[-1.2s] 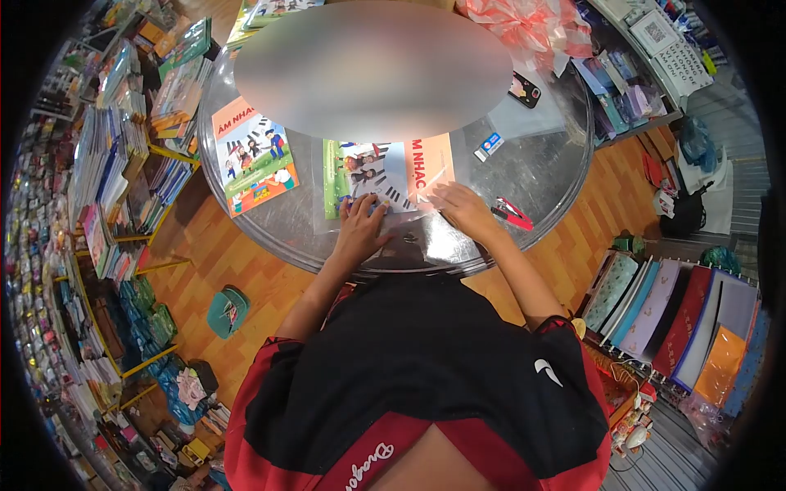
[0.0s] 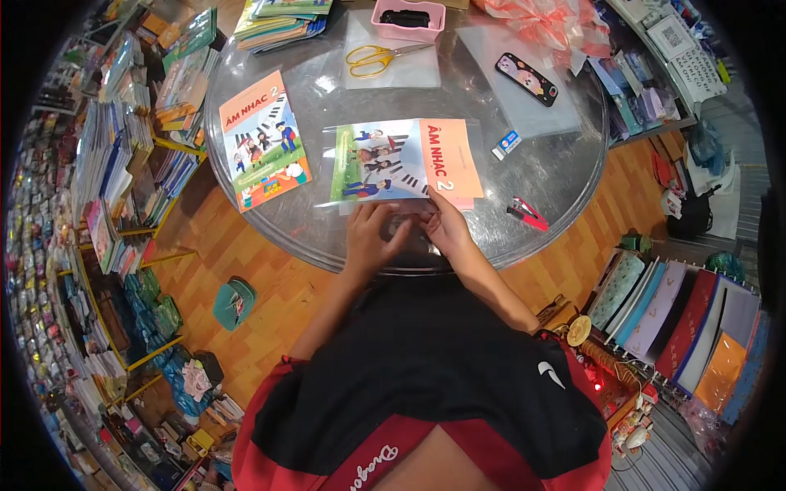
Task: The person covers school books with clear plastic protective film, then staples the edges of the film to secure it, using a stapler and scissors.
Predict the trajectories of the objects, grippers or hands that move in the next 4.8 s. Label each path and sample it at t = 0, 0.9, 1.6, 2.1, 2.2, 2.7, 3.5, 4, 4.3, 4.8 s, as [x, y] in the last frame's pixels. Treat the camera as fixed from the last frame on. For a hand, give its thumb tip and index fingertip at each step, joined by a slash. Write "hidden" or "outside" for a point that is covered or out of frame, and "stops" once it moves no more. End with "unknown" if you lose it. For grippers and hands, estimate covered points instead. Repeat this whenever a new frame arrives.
red stapler: [528, 214] [528, 214] [528, 214] [528, 214] [528, 214] [528, 214] [528, 214] [528, 214] [528, 214] [511, 205]
left hand: [406, 220]/[400, 205] [385, 200]/[394, 200] [391, 195]/[402, 194] [389, 196]/[400, 193] [389, 196]/[399, 193] [390, 197]/[399, 196] [390, 197]/[396, 196] [398, 194]/[406, 192] stops
right hand: [432, 189]/[418, 189] [449, 199]/[437, 198] [429, 192]/[423, 195] [469, 195]/[460, 194] [437, 198]/[429, 199] [427, 196]/[422, 198] [430, 192]/[422, 196] [434, 191]/[431, 192] [520, 181]/[516, 180] [501, 210]/[518, 195]

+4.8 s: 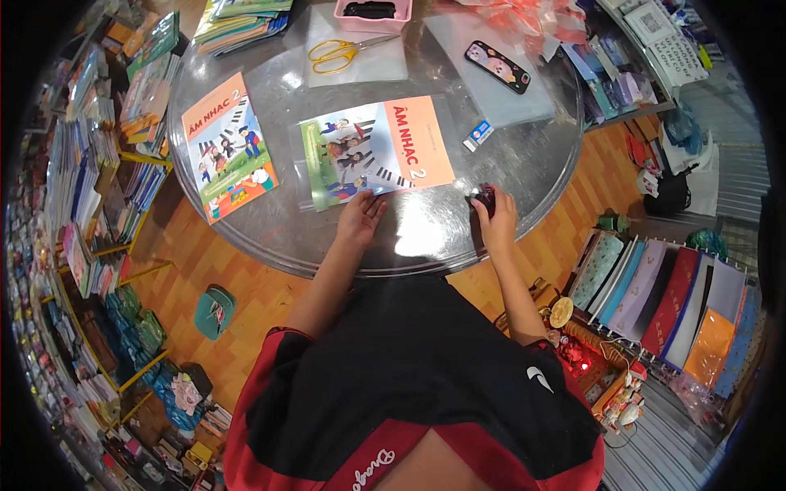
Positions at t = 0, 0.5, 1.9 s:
red stapler: [486, 203] [360, 191] [496, 179]
left hand: [365, 192]/[371, 189] [364, 186]/[373, 185] [392, 221]/[376, 191]
right hand: [475, 203]/[492, 187] [380, 188]/[378, 193] [487, 180]/[507, 170]

